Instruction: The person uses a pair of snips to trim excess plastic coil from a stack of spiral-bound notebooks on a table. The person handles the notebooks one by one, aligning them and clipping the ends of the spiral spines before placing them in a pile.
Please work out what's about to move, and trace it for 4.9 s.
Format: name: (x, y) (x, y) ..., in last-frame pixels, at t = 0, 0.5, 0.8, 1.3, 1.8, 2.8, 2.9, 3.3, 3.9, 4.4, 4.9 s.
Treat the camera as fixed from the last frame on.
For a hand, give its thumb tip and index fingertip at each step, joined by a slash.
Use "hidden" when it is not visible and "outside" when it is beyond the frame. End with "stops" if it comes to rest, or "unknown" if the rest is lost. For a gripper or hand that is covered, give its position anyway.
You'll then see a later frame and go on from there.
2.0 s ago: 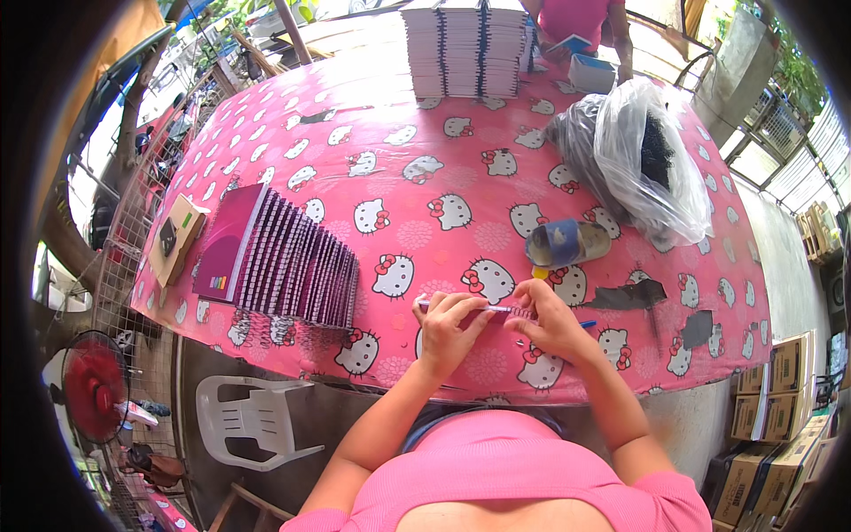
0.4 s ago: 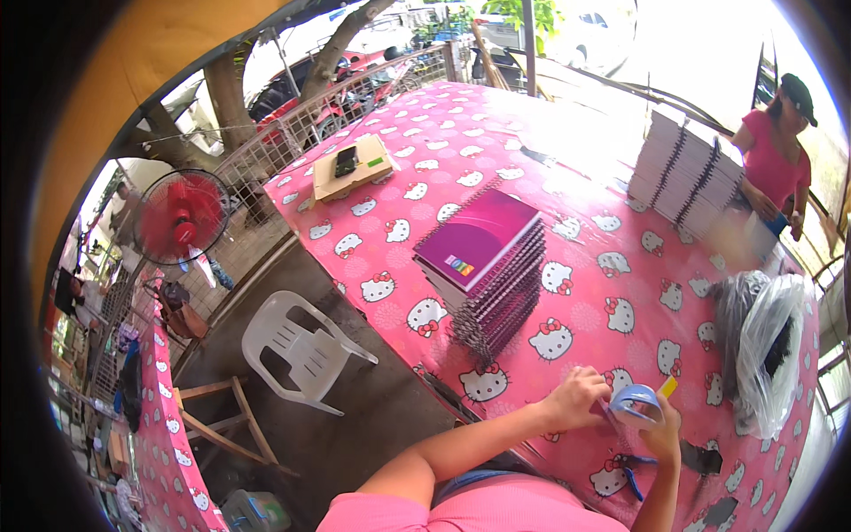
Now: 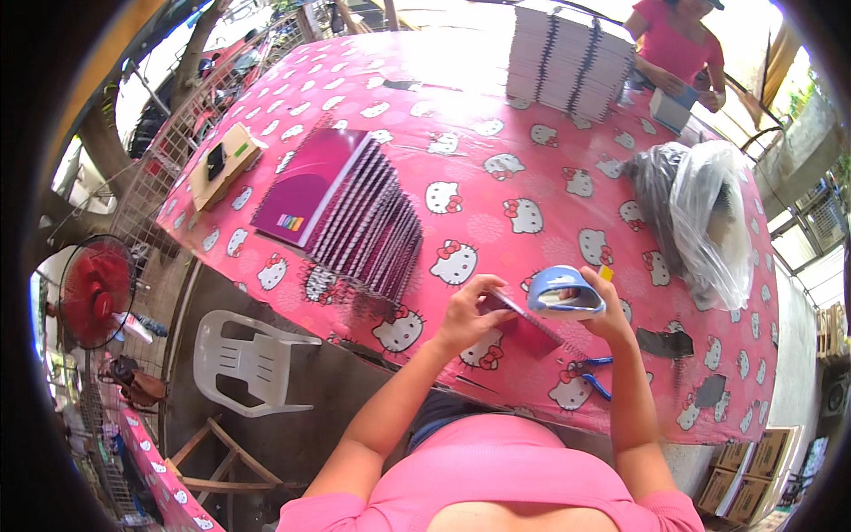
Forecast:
purple spiral notebook: (521, 323) (532, 324) (529, 318) (531, 310) (550, 294) (545, 302) (544, 310) (457, 318) (318, 186) (311, 182) (311, 182)
blue slide sandal: (565, 294) (577, 287) (530, 279) (602, 302) stops
blue-handled snips: (590, 372) (590, 372) (590, 372) (590, 372) (546, 351) (550, 376) (566, 370) (633, 367) (601, 375) (588, 378) (521, 308)
left hand: (512, 314)/(503, 287) (498, 306)/(499, 290) (492, 304)/(496, 286) (511, 305)/(507, 294) (527, 324)/(515, 323) (533, 337)/(532, 334) (533, 331)/(530, 326) (478, 335)/(470, 313) (247, 205)/(277, 210) (275, 290)/(240, 264) (317, 286)/(290, 272)
right hand: (565, 304)/(570, 290) (573, 302)/(571, 284) (554, 288)/(546, 271) (591, 383)/(610, 348) (545, 369)/(568, 333) (560, 373)/(543, 375) (556, 381)/(562, 359) (507, 347)/(471, 320) (351, 147)/(355, 129) (579, 395)/(594, 353) (512, 325)/(523, 294)

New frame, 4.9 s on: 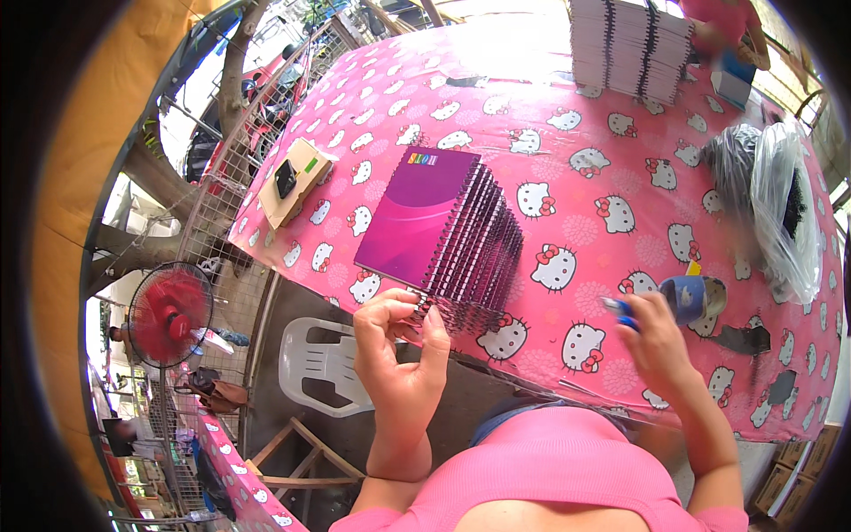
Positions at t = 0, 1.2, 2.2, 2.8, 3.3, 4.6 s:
blue-handled snips: (622, 313) (508, 286) (494, 290) (501, 290) (503, 290) (616, 326)
bunch of black coil offcuts: hidden (412, 331) (410, 327) (418, 316) (424, 312) hidden
left hand: (436, 316)/(408, 307) (439, 309)/(417, 316) (433, 302)/(406, 308) (446, 308)/(416, 301) (446, 309)/(418, 294) (453, 499)/(479, 502)
right hand: (616, 332)/(626, 300) (511, 311)/(535, 245) (493, 313)/(535, 277) (503, 315)/(540, 283) (500, 315)/(537, 284) (601, 345)/(625, 304)

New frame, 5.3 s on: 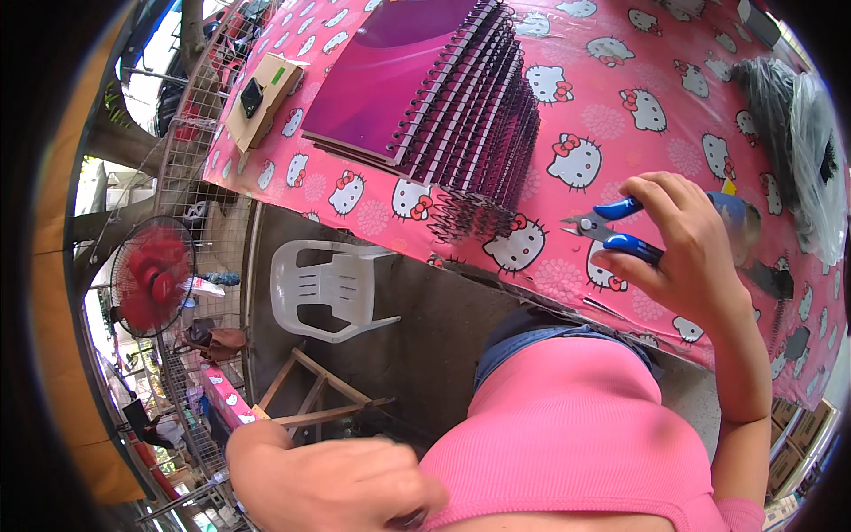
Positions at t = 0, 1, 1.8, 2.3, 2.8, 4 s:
blue-handled snips: (613, 227) (559, 179) (553, 186) (545, 190) stops
bunch of black coil offcuts: (407, 516) (415, 224) (405, 221) (430, 217) (435, 210) (446, 215)
left hand: outside/(437, 510) (468, 204)/(437, 189) (449, 204)/(418, 186) (467, 205)/(433, 191) (469, 200)/(427, 182) (481, 208)/(439, 185)
right hand: (606, 255)/(635, 191) (554, 200)/(586, 138) (551, 207)/(580, 152) (546, 210)/(583, 168) (540, 202)/(573, 164) (543, 198)/(578, 172)

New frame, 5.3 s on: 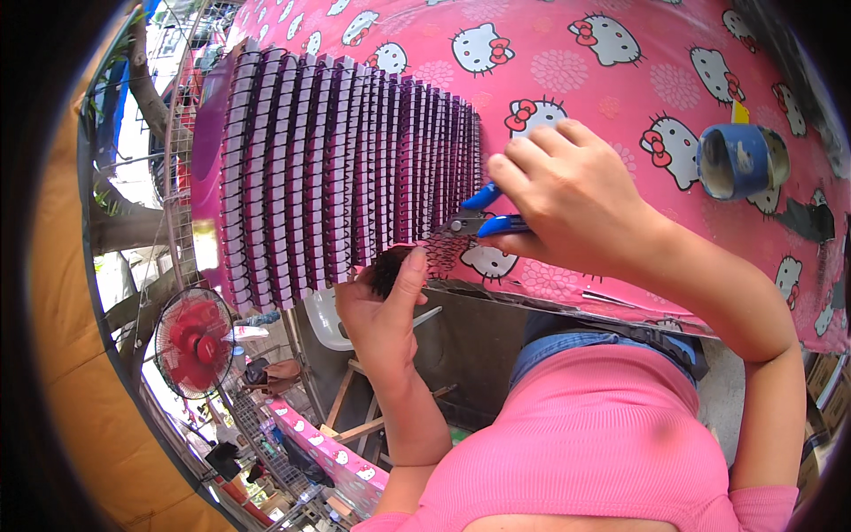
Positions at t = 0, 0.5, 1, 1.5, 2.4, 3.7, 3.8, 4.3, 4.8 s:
blue-handled snips: (485, 214) (470, 223) (484, 221) (490, 219) (500, 214) (506, 209) (513, 204) (505, 209) (503, 208)
bunch of black coil offcuts: (391, 270) (405, 268) (412, 261) (414, 259) (423, 251) (441, 241) (433, 241) (446, 239) (452, 238)
left hand: (421, 255)/(384, 242) (433, 250)/(406, 244) (445, 244)/(409, 239) (452, 240)/(422, 237) (456, 234)/(424, 226) (473, 226)/(444, 219) (466, 227)/(439, 222) (478, 225)/(445, 217) (481, 226)/(454, 217)
right hand: (492, 223)/(517, 179) (485, 227)/(501, 186) (509, 245)/(523, 202) (512, 244)/(534, 207) (516, 237)/(538, 204) (527, 238)/(546, 206) (530, 227)/(545, 193) (523, 229)/(542, 203) (523, 219)/(538, 195)

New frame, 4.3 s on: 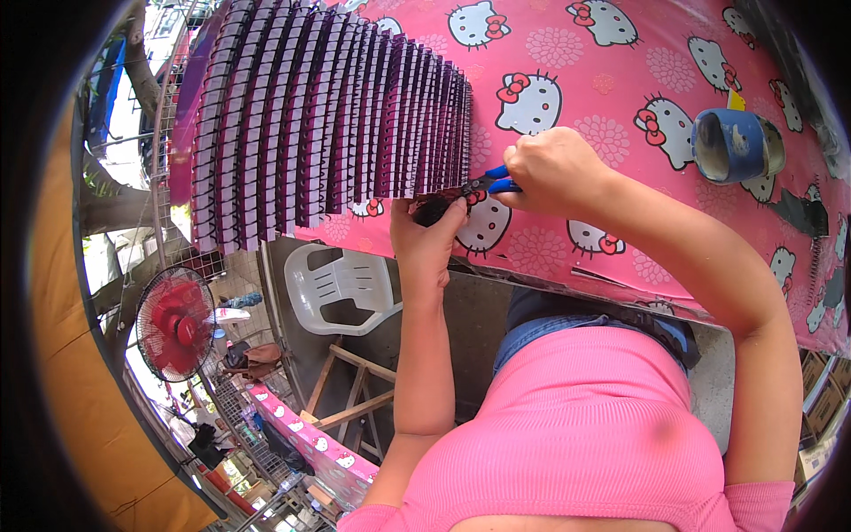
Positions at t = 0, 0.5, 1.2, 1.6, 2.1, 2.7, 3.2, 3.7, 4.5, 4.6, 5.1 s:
blue-handled snips: (493, 181) (492, 181) (515, 184) (718, 210) hidden hidden hidden (789, 99) (326, 200) (318, 196) (343, 221)
bunch of black coil offcuts: (431, 210) (437, 209) (446, 208) (697, 105) hidden hidden hidden hidden hidden hidden hidden
left hand: (465, 196)/(431, 188) (468, 198)/(440, 189) (469, 204)/(447, 196) (737, 107)/(703, 82) unknown
right hand: (511, 202)/(532, 176) (512, 192)/(528, 169) (533, 202)/(551, 183) (746, 202)/(688, 202) unknown

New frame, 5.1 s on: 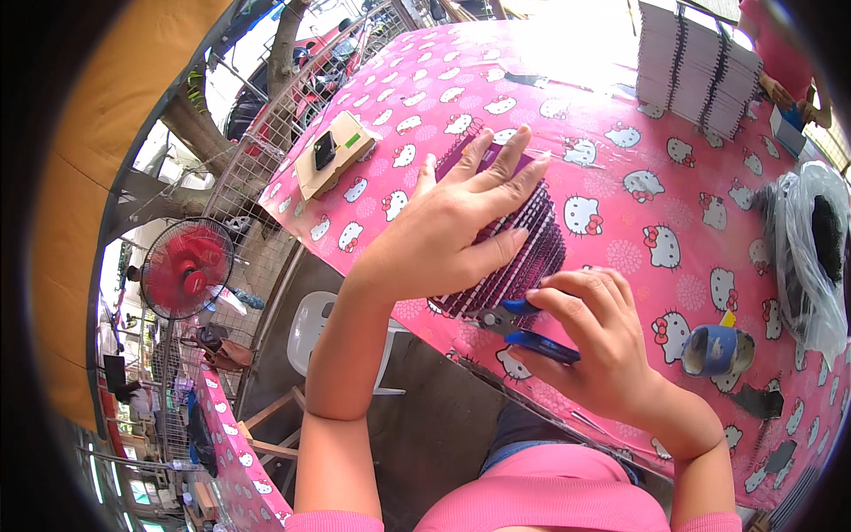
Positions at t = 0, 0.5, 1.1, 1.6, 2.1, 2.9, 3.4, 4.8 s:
blue-handled snips: (524, 327) (532, 336) (520, 327) (532, 326) (547, 331) (536, 324) (523, 326) (612, 369)
left hand: (511, 237)/(545, 163) (508, 253)/(568, 171) (498, 258)/(568, 172) (496, 255)/(564, 173) (506, 261)/(555, 183) (538, 264)/(520, 242) (533, 263)/(517, 243) (502, 247)/(468, 219)
right hand: (523, 346)/(539, 294) (522, 352)/(539, 301) (520, 338)/(540, 297) (529, 346)/(547, 305) (545, 345)/(555, 306) (538, 346)/(550, 303) (533, 346)/(544, 310) (599, 383)/(626, 355)

